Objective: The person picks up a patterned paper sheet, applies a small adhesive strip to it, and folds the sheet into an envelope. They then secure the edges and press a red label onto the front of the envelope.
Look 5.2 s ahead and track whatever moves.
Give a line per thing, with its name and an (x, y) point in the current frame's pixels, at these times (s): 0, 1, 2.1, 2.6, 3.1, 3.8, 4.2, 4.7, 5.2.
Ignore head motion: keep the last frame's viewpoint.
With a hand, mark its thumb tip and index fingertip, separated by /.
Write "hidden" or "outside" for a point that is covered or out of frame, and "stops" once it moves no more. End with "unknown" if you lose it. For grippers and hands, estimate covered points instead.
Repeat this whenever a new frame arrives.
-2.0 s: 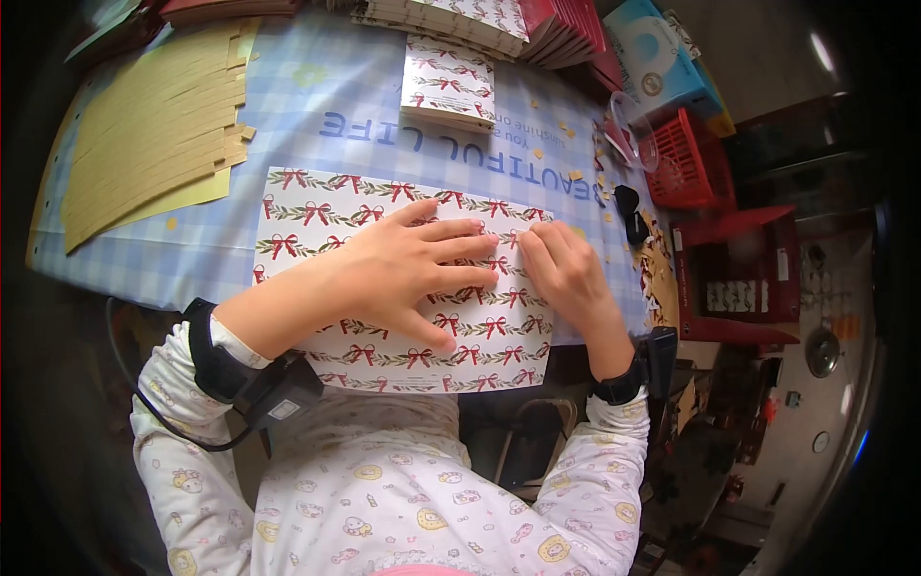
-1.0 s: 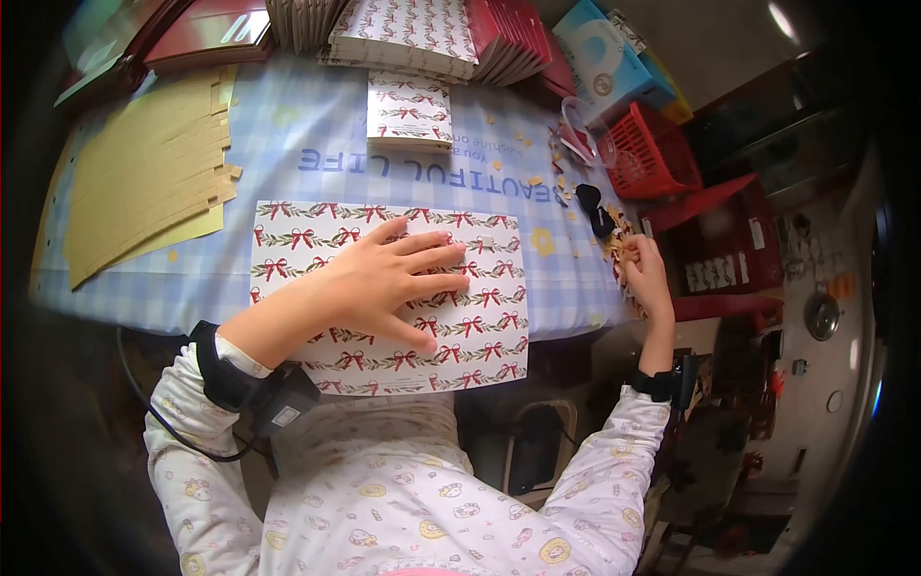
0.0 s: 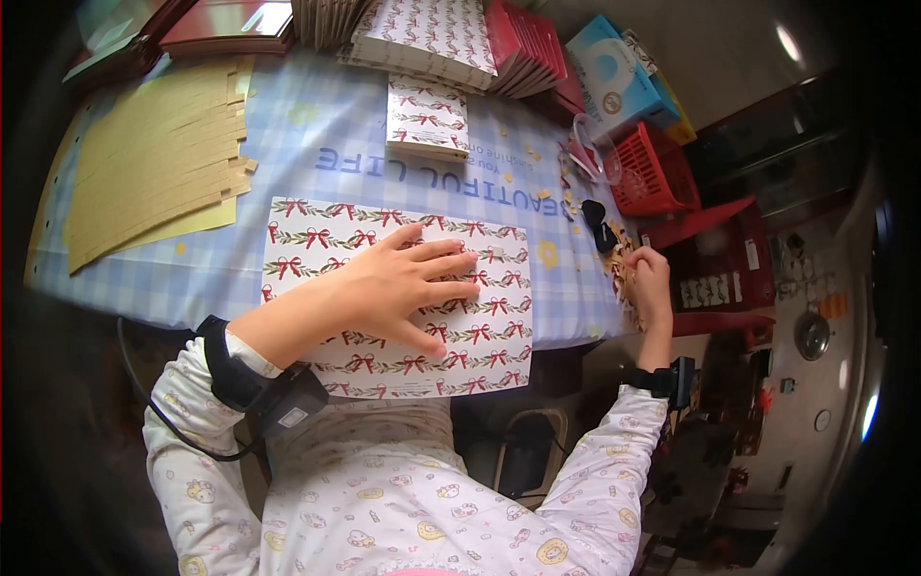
small red label: hidden (599, 157) (587, 143) (538, 227) (531, 241) (507, 232) (517, 222) (522, 230) (502, 242)
left hand: (439, 353)/(474, 290) (439, 350)/(473, 289) (439, 354)/(475, 291) (440, 357)/(477, 292) (440, 355)/(478, 290) (463, 281)/(473, 232) (491, 238)/(518, 197) (497, 240)/(510, 210) (479, 249)/(487, 222)
right hand: (639, 263)/(632, 258) (600, 162)/(599, 154) (590, 148)/(590, 134) (539, 232)/(547, 208) (553, 233)/(548, 214) (535, 239)/(530, 229) (541, 244)/(543, 226) (541, 240)/(544, 213) (517, 256)/(516, 238)

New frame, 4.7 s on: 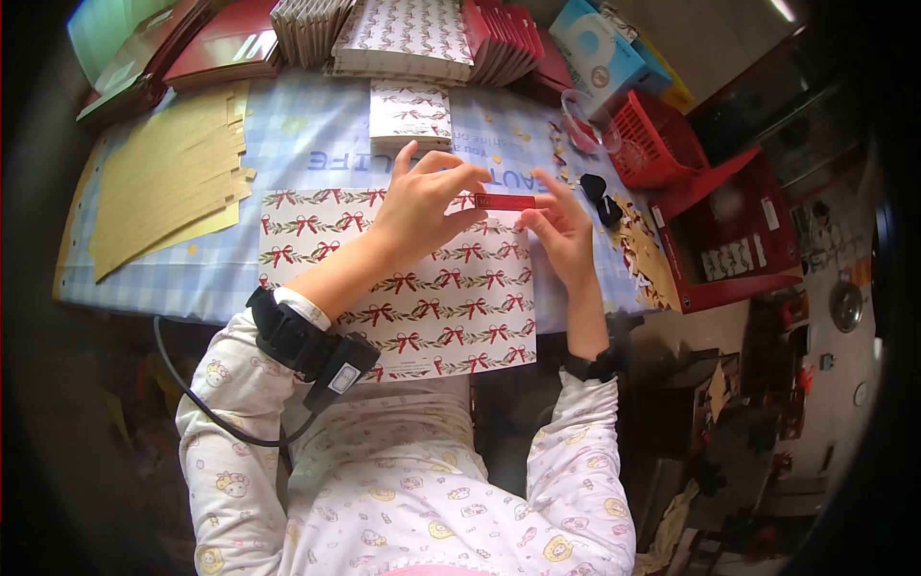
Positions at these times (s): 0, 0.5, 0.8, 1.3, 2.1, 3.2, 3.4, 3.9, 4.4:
small red label: (505, 203) (490, 219) (486, 222) stops
left hand: (480, 215)/(487, 183) (466, 227)/(470, 200) (463, 234)/(468, 209) (464, 231)/(468, 213) (465, 228)/(465, 215) (467, 231)/(491, 210) (464, 233)/(497, 213) (463, 233)/(493, 217) (464, 234)/(487, 220)
right hand: (527, 211)/(528, 185) (510, 233)/(506, 215) stops

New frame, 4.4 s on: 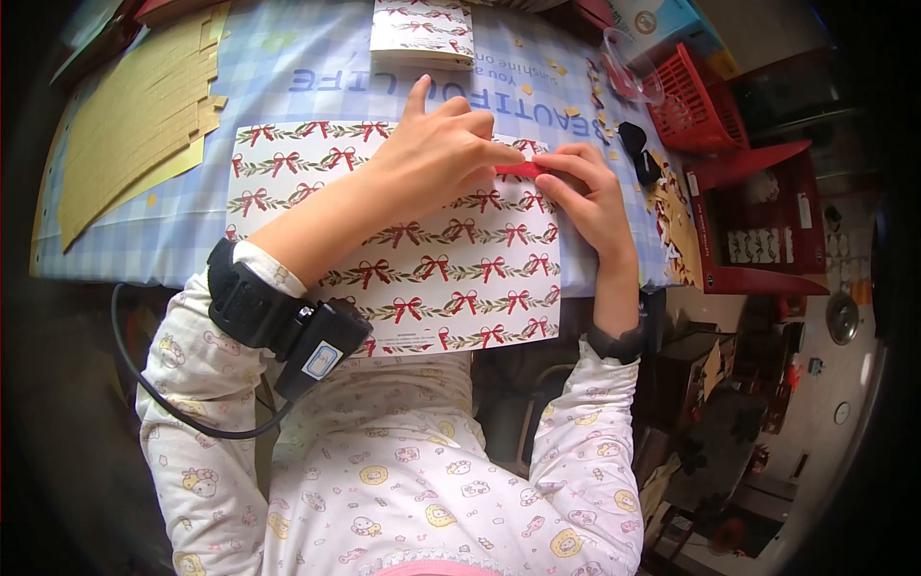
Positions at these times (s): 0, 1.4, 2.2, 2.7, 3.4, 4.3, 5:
right hand: (538, 185)/(537, 162) (539, 183)/(538, 163) (539, 183)/(537, 162) (540, 184)/(538, 155) (546, 180)/(552, 128) (580, 170)/(605, 109) (472, 328)/(447, 280)

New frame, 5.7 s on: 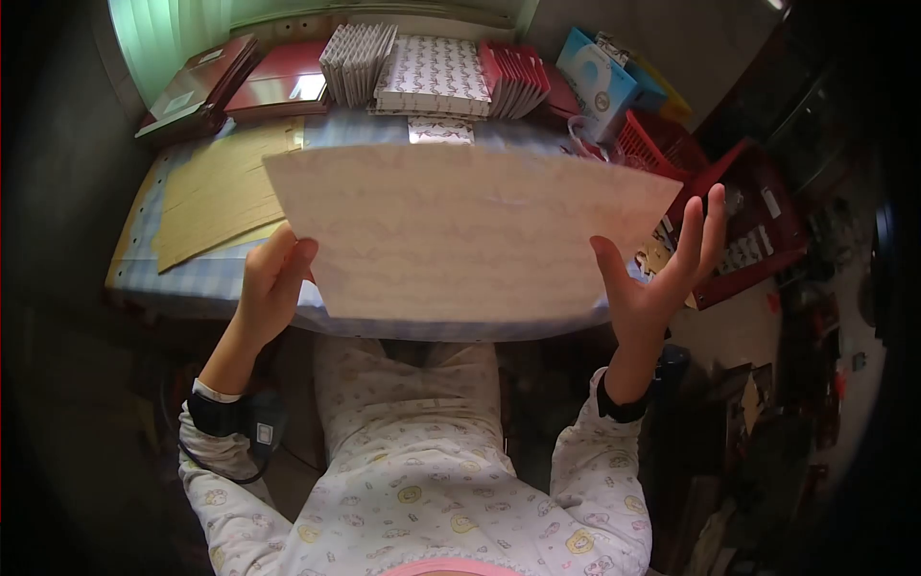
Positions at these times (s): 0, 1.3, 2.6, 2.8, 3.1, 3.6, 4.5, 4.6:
white paper sheet with red bow pattern: (463, 233) (419, 260) (459, 259) (461, 257) (462, 257) (465, 259) (474, 258) (474, 256)
left hand: (316, 256)/(322, 246) (318, 219)/(336, 204) (445, 218)/(421, 182) (455, 228)/(434, 189) (469, 239)/(444, 198) (465, 246)/(442, 209) stops

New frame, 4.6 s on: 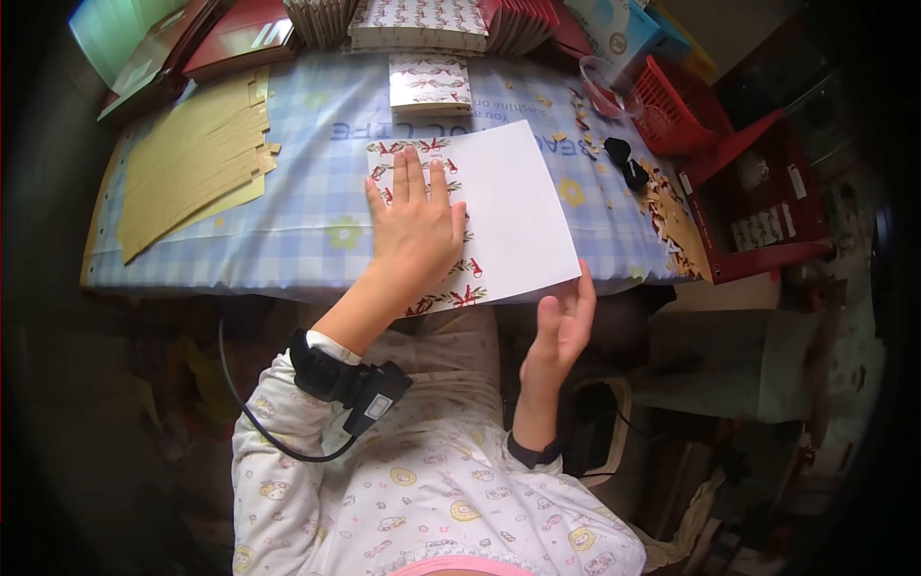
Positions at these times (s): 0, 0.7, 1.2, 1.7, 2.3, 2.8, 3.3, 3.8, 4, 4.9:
white paper sheet with red bow pattern: (468, 219) (439, 211) (429, 205) (428, 221) (426, 231) (428, 237) (429, 236) (449, 95) (451, 119) (488, 144)
small red label: hidden (463, 264) (436, 272) (438, 275) (432, 286) (429, 279) (429, 279) (491, 52) (470, 53) (481, 54)
left hand: (456, 205)/(429, 162) (438, 215)/(435, 172) (386, 155)/(374, 129) (374, 195)/(434, 169) (390, 218)/(424, 192) (418, 216)/(457, 193) (413, 219)/(475, 194) (427, 130)/(436, 111) (448, 140)/(458, 124) (472, 97)/(463, 68)
right hand: (540, 295)/(578, 261) (445, 311)/(436, 291) (432, 323)/(416, 303) (430, 332)/(413, 313) (429, 338)/(413, 320) (653, 130)/(671, 76) (678, 95)/(683, 54) (591, 174)/(592, 129) (524, 172)/(518, 132) (525, 146)/(490, 137)

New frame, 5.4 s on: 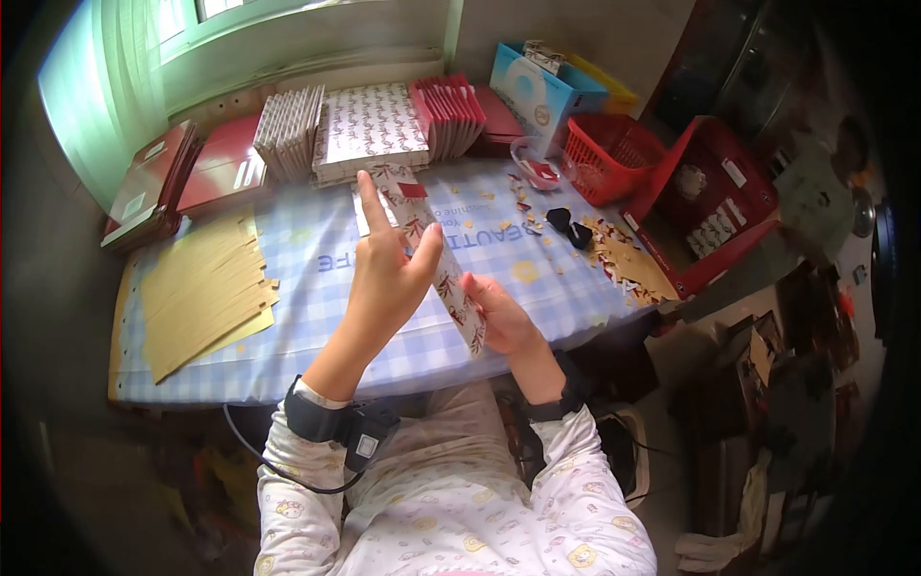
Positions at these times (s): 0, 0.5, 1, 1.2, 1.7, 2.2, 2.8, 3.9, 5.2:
white paper sheet with red bow pattern: (432, 259) (436, 248) (428, 240) (417, 249) (405, 260) (407, 269) (461, 258) (505, 238) (407, 273)
small red label: (412, 190) (426, 179) (426, 173) (409, 188) (395, 198) (395, 210) (454, 207) (524, 187) (398, 201)
left hand: (433, 233)/(359, 186) (446, 273)/(425, 224) (444, 284)/(423, 240) (432, 292)/(418, 251) (411, 297)/(404, 262) (412, 307)/(407, 277) (292, 193)/(313, 162) (314, 242)/(330, 237) (376, 263)/(383, 236)
right hand: (475, 270)/(437, 284) (474, 269)/(440, 273) (472, 289)/(461, 288) (467, 295)/(460, 294) (446, 295)/(435, 283) (448, 302)/(439, 292) (489, 294)/(486, 290) (525, 278)/(516, 261) (457, 326)/(439, 301)

